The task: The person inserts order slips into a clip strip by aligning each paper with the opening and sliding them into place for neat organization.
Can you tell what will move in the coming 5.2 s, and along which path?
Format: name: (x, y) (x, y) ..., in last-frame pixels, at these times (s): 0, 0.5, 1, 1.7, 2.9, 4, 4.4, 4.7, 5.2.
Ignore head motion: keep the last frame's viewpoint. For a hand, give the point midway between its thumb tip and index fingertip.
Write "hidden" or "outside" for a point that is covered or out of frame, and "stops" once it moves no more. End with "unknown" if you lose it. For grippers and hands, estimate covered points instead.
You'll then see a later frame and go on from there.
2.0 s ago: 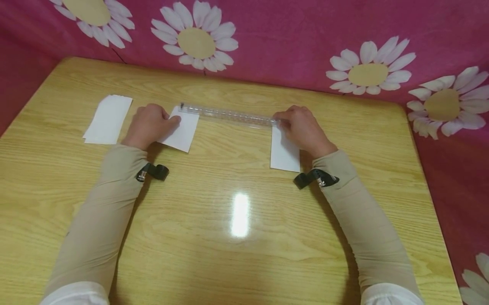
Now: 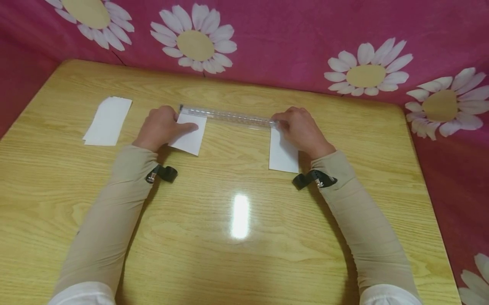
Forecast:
white paper order slip: (188, 131) (192, 132) (194, 132) (199, 133) (204, 134) (208, 134) (210, 134) stops
left hand: (191, 131) (195, 131) (198, 130) (202, 130) (208, 131) (211, 131) (213, 132) stops

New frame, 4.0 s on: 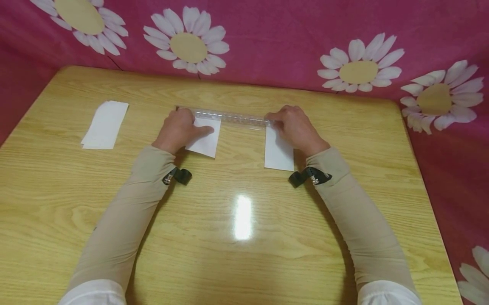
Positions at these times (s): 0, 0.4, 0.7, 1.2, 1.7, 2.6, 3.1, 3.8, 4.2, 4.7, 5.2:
white paper order slip: (203, 135) (205, 135) (207, 135) (209, 135) (210, 135) (213, 136) (215, 136) (219, 137) (220, 137) (222, 138) (224, 139)
left hand: (207, 132) (208, 132) (209, 133) (212, 133) (213, 133) (217, 134) (219, 134) (222, 134) (223, 134) (225, 135) (227, 135)

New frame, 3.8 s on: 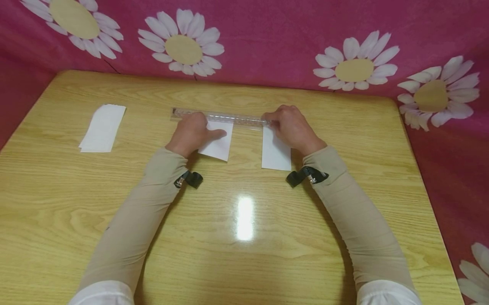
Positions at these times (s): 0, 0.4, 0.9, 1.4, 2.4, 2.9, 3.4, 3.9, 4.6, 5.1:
white paper order slip: (216, 138) (217, 138) (219, 139) (221, 140) (224, 140) (227, 140) (229, 140) (231, 140) (234, 141) (235, 141)
left hand: (219, 135) (220, 135) (222, 135) (224, 136) (228, 136) (230, 137) (232, 137) (234, 138) (237, 138) (239, 138)

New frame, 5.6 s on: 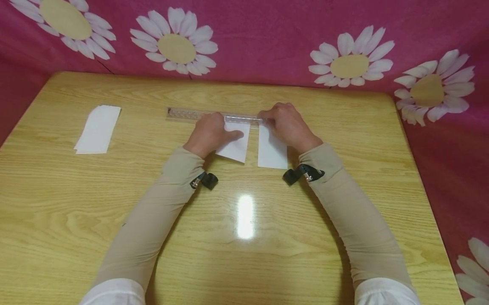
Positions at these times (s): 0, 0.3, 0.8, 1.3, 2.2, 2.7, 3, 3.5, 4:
white paper order slip: (233, 140) (234, 140) (236, 140) (237, 140) (241, 141) (243, 140) stops
left hand: (237, 138) (238, 137) (239, 138) (241, 138) (246, 138) (246, 137) (246, 136) (244, 135) (221, 137)

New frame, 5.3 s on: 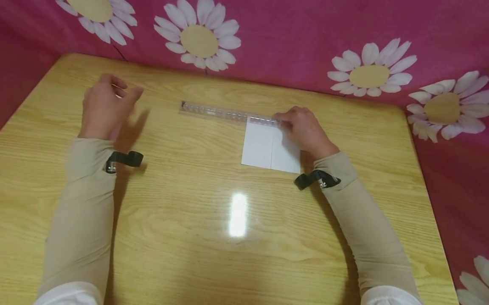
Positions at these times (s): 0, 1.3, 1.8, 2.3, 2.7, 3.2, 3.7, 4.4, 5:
left hand: (142, 91) (114, 113) (116, 110) (116, 108) (115, 109) (116, 106) (112, 107) (101, 103) (104, 105)

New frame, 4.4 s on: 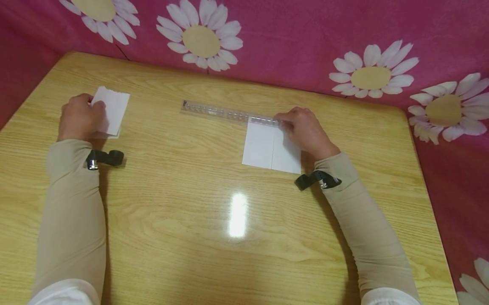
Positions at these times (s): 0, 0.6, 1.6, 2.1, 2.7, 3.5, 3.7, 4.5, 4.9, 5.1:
white paper order slip with torn edge: (107, 111) (107, 110) (119, 106) (132, 107) (141, 110) (151, 116) (152, 116) (157, 118) (161, 119) (162, 120)
left hand: (103, 102) (106, 104) (117, 99) (130, 99) (138, 101) (149, 106) (151, 106) (156, 108) (159, 109) (160, 110)

